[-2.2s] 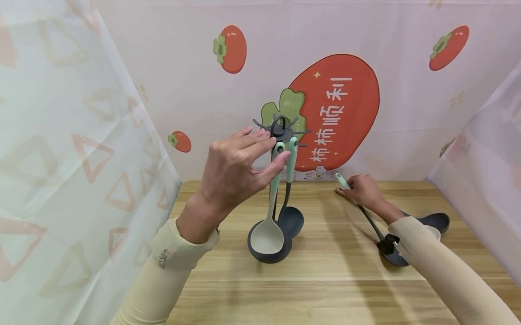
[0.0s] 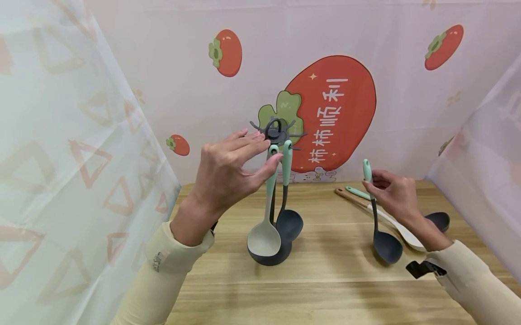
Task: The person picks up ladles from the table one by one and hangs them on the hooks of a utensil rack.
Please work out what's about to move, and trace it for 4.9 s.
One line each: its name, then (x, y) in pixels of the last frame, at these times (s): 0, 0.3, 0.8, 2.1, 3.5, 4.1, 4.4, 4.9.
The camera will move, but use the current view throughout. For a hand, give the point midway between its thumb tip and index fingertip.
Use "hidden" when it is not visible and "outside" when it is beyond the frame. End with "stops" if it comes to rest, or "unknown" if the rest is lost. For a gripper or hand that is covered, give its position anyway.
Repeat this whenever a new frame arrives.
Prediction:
dark ladle with mint handle: (375, 214) (369, 207) (359, 199) (330, 179) (311, 181) (300, 181) (296, 181) (291, 178)
right hand: (364, 179) (359, 175) (350, 169) (317, 154) (293, 156) (288, 154) stops

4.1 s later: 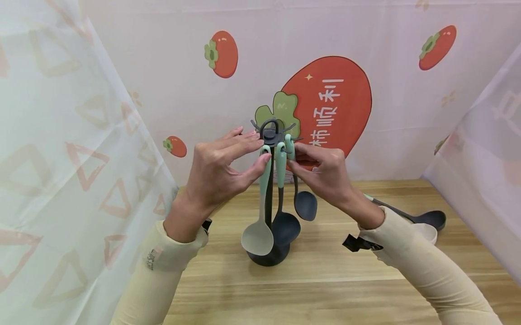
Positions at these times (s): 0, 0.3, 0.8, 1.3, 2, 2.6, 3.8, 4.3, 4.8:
dark ladle with mint handle: (296, 181) (292, 180) (288, 178) (284, 181) (284, 182) stops
right hand: (284, 155) (283, 154) (281, 155) (279, 157) (281, 158) (288, 160) (331, 157) (343, 163) (354, 170)

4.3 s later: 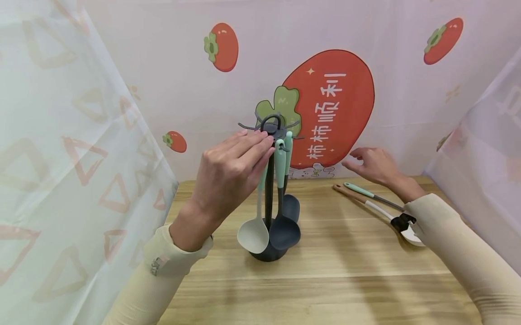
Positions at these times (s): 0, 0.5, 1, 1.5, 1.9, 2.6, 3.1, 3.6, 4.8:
white ladle with wooden handle: (384, 214) (384, 214) (384, 214) (384, 214) (384, 214) (384, 214) (384, 216) (385, 216) (403, 206)
left hand: (268, 145) (265, 145) (263, 144) (262, 146) (260, 146) stops
right hand: (344, 160) (356, 167) (359, 181) (355, 194) (352, 201) (353, 201) (353, 201) (353, 201) (380, 184)

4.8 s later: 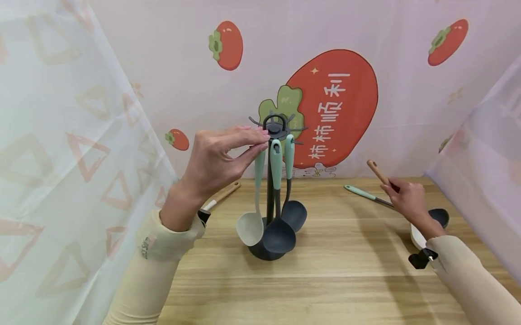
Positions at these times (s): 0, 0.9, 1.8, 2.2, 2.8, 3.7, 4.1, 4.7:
white ladle with wooden handle: (405, 207) (423, 207) (399, 193) (384, 190) (367, 180) (344, 172) (336, 171) (324, 172)
left hand: (262, 143) (263, 144) (264, 146) (269, 152) (274, 149) (272, 146) (271, 145) (268, 144)
right hand: (381, 185) (410, 182) (387, 172) (372, 170) (353, 164) (327, 156) (319, 156) (308, 157)

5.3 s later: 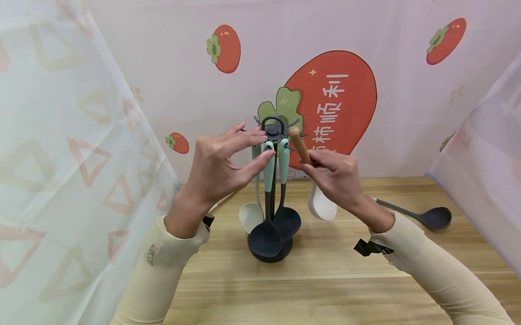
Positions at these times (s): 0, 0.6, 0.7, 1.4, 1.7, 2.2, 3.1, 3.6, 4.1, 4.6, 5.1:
white ladle with wooden handle: (313, 174) (304, 177) (304, 177) (303, 179) stops
right hand: (295, 161) (291, 163) (291, 163) (291, 164) (291, 165) (292, 167) (302, 166) (316, 160) (330, 161) (340, 161) (350, 170)

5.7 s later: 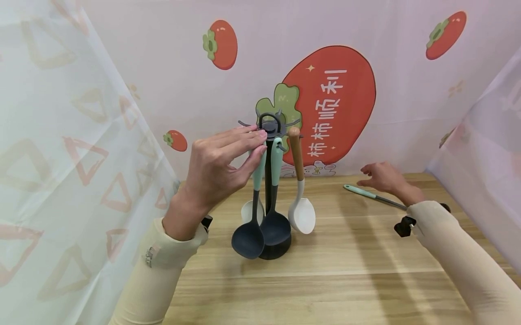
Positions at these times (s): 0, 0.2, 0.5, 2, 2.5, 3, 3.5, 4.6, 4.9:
dark ladle with mint handle: (395, 204) (395, 204) (395, 204) (403, 207) (404, 208) (404, 206) (403, 201) (420, 181) (429, 180)
right hand: (358, 179) (360, 184) (362, 190) (361, 195) (362, 195) (364, 191) (374, 182) (411, 166) (419, 164)

